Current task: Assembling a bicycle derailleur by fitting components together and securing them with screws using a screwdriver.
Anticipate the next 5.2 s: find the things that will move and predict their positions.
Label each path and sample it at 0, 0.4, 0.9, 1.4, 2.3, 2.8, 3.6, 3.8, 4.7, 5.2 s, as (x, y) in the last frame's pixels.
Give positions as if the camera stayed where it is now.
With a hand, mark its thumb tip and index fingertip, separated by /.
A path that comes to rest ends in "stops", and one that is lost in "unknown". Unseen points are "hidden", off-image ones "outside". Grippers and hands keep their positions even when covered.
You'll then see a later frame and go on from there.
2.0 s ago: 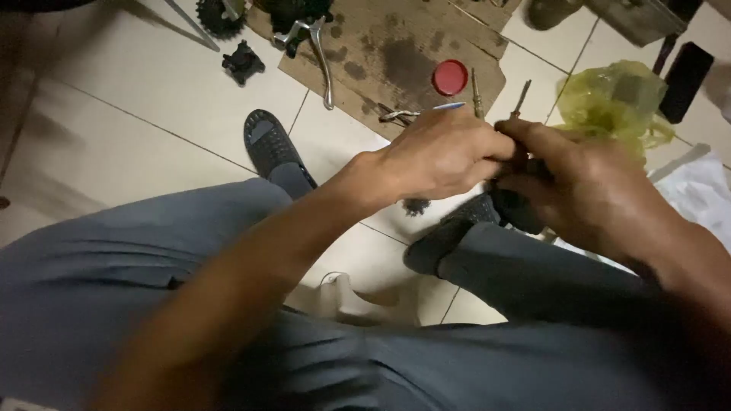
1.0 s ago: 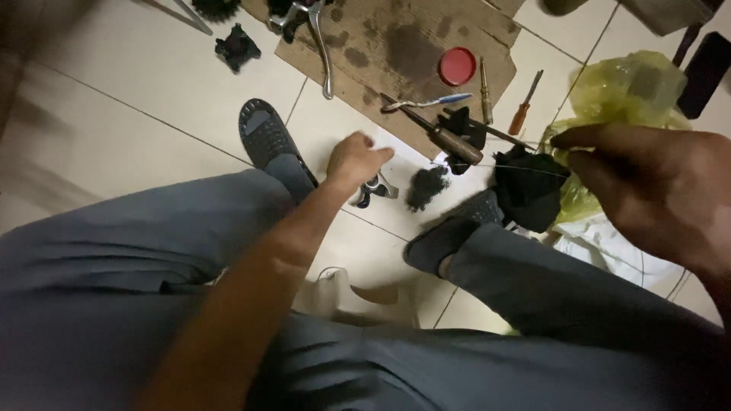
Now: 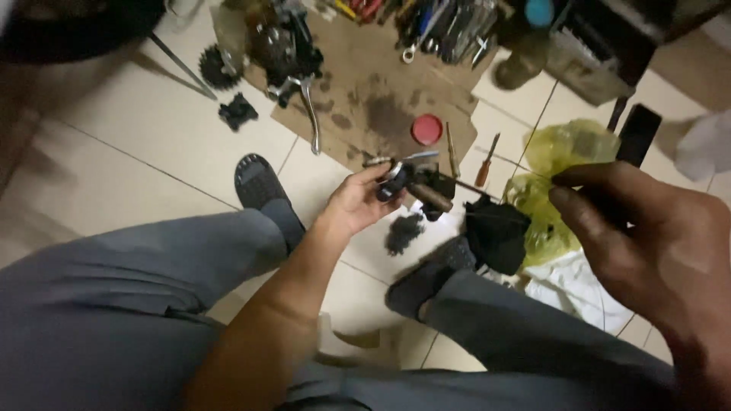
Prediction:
silver and black bicycle gear shifter: (396, 179) (425, 152) (416, 200) (423, 202) (420, 173) (443, 176) (452, 217) (455, 225) (467, 188) (482, 195)
thin steel shift cable: (594, 274) (526, 198) outside (721, 391) (707, 371) (714, 375) (715, 371) (725, 381) outside outside
left hand: (388, 166)/(396, 172) (391, 134)/(425, 127) (376, 159)/(403, 148) (380, 165)/(417, 156) (371, 156)/(403, 155) (384, 161)/(424, 157) (383, 187)/(421, 151) (381, 191)/(423, 147) (402, 181)/(443, 169) (404, 176)/(451, 174)
right hand: (555, 195)/(559, 176) (521, 253)/(518, 216) (478, 293)/(468, 265) (480, 293)/(466, 269) (479, 282)/(467, 263) (481, 282)/(469, 260) (484, 279)/(474, 263) (477, 278)/(474, 255) (490, 265)/(494, 237) (489, 262)/(495, 242)

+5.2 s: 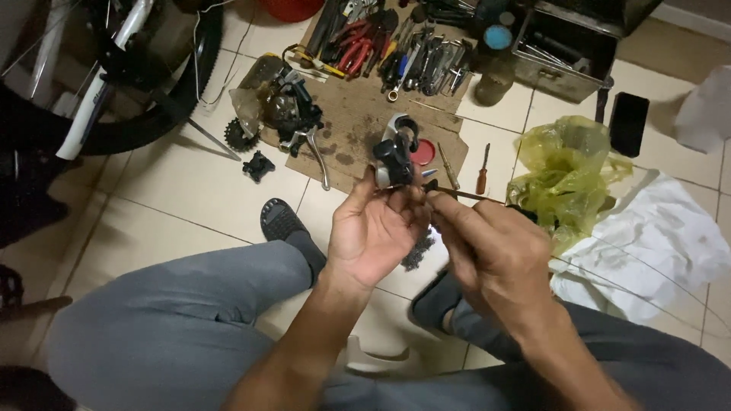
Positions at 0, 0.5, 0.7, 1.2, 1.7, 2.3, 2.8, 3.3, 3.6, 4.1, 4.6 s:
silver and black bicycle gear shifter: (395, 154) (399, 158) (401, 156) (398, 157) (397, 159) (409, 164) (413, 169) (407, 195) (403, 195) (396, 183) (410, 182)
left hand: (371, 172)/(412, 166) (376, 172)/(415, 170) (377, 173)/(406, 166) (378, 174)/(409, 166) (374, 174)/(405, 167) (385, 179)/(409, 175) (403, 196)/(405, 159) (400, 228)/(403, 178) (400, 230)/(402, 172) (384, 203)/(405, 173) (383, 170)/(429, 189)
right hand: (436, 217)/(434, 198) (438, 216)/(438, 197) (443, 211)/(442, 204) (444, 209)/(442, 200) (439, 211)/(436, 201) (454, 197)/(456, 192) (464, 199)/(468, 201) (453, 218)/(447, 213) (448, 222)/(440, 211) (443, 229)/(437, 210) (454, 222)/(448, 214)

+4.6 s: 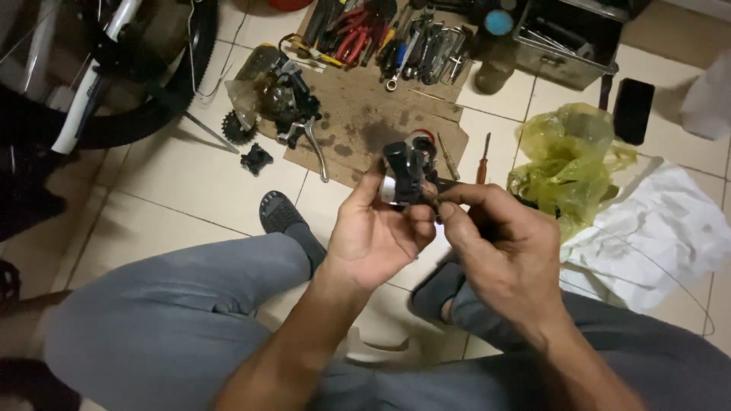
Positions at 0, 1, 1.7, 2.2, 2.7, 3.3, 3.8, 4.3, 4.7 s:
silver and black bicycle gear shifter: (405, 171) (417, 173) (405, 186) (406, 193) (407, 203) (410, 189) (401, 188) (418, 220) (430, 215)
left hand: (378, 160)/(425, 179) (393, 171)/(420, 170) (413, 215)/(409, 155) (424, 248)/(418, 173) (433, 271)/(409, 191) (399, 195)/(415, 175) (370, 160)/(407, 171) (394, 180)/(422, 215) (405, 175)/(427, 227)
right hand: (448, 211)/(442, 204) (450, 204)/(452, 198) (441, 216)/(435, 207) (449, 226)/(438, 208) (445, 229)/(436, 217) (441, 234)/(434, 232) (454, 214)/(473, 157) (441, 200)/(440, 175) (427, 219)/(443, 169)

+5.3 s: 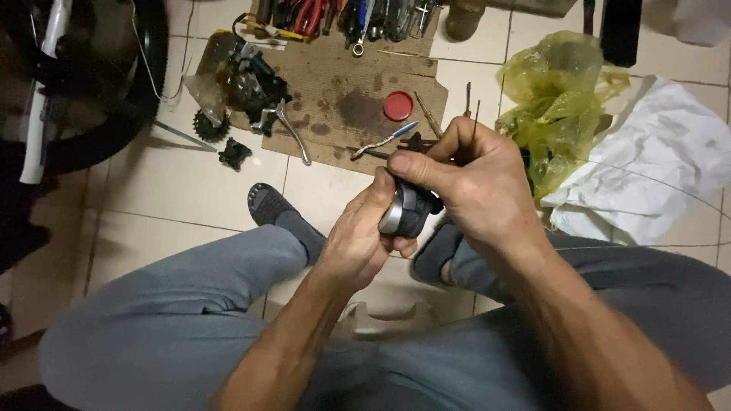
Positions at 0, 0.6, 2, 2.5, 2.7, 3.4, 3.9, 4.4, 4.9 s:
silver and black bicycle gear shifter: (408, 205) (356, 162) (346, 156) (343, 157) (345, 163) (350, 163) (358, 166) (362, 159) (356, 146)
thin steel shift cable: (628, 171) (593, 167) (560, 163) stops
left hand: (382, 167)/(417, 192) (321, 160)/(372, 158) (322, 159)/(335, 159) (324, 171)/(331, 146) (326, 175)/(334, 147) (343, 182)/(336, 153) (369, 188)/(351, 161) (350, 170)/(349, 145) (306, 137)/(354, 123)
right hand: (394, 160)/(441, 169) (437, 155)/(417, 141) (369, 185)/(364, 177) (375, 185)/(368, 170) (381, 182)/(374, 171) (383, 180)/(375, 172) (381, 179)/(374, 171) (398, 173)/(387, 160) (480, 115)/(403, 153)

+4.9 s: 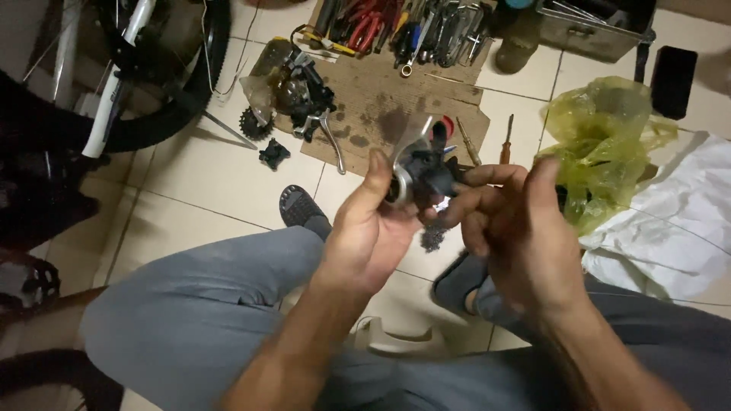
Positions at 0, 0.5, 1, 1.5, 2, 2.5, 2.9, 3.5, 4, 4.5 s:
silver and black bicycle gear shifter: (419, 168) (399, 159) (392, 140) (387, 128) (384, 127) (388, 134) (390, 134) (392, 135) (392, 140) (399, 147)
thin steel shift cable: (640, 212) (648, 218) (666, 240) (644, 260) (623, 264) (620, 250) (622, 254) (620, 252) (619, 252) (626, 250)
left hand: (376, 154)/(419, 146) (370, 145)/(417, 158) (357, 125)/(408, 132) (350, 113)/(391, 126) (347, 115)/(394, 128) (350, 122)/(390, 125) (352, 122)/(391, 126) (355, 126)/(391, 122) (362, 133)/(388, 128) (368, 158)/(378, 130)
right hand: (558, 157)/(467, 181) (518, 166)/(471, 164) (492, 189)/(483, 162) (477, 199)/(471, 187) (428, 198)/(425, 195) (428, 176)/(425, 155) (422, 180)/(425, 160) (422, 184)/(426, 161) (420, 186)/(418, 175) (433, 188)/(432, 178)

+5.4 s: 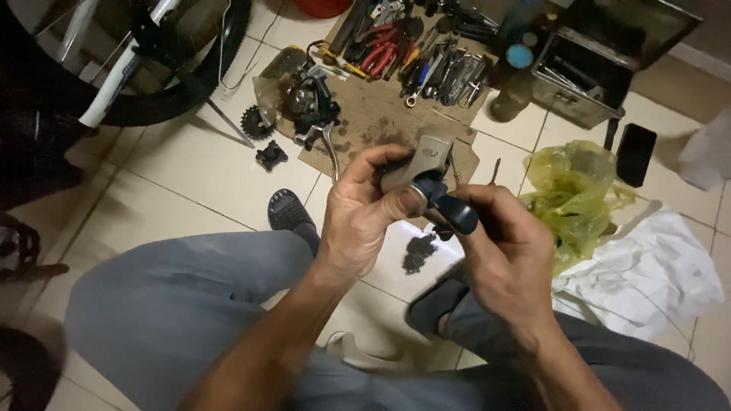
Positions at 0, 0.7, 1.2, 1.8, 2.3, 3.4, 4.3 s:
silver and black bicycle gear shifter: (428, 185) (421, 179) (406, 170) (401, 174) (398, 173) (358, 163) (350, 159)
thin steel shift cable: (628, 274) (591, 255) (579, 259) (569, 282) (449, 274) (404, 172) (390, 159)
left hand: (419, 198)/(404, 154) (416, 202)/(402, 158) (390, 183)/(389, 142) (379, 176)/(392, 142) (374, 177)/(388, 139) (347, 180)/(338, 140) (340, 156)/(349, 121)
right hand: (458, 211)/(452, 199) (454, 198)/(446, 194) (428, 186)/(425, 192) (422, 200)/(428, 189) (424, 185)/(436, 192) (421, 185)/(420, 178) (398, 184)/(404, 190)

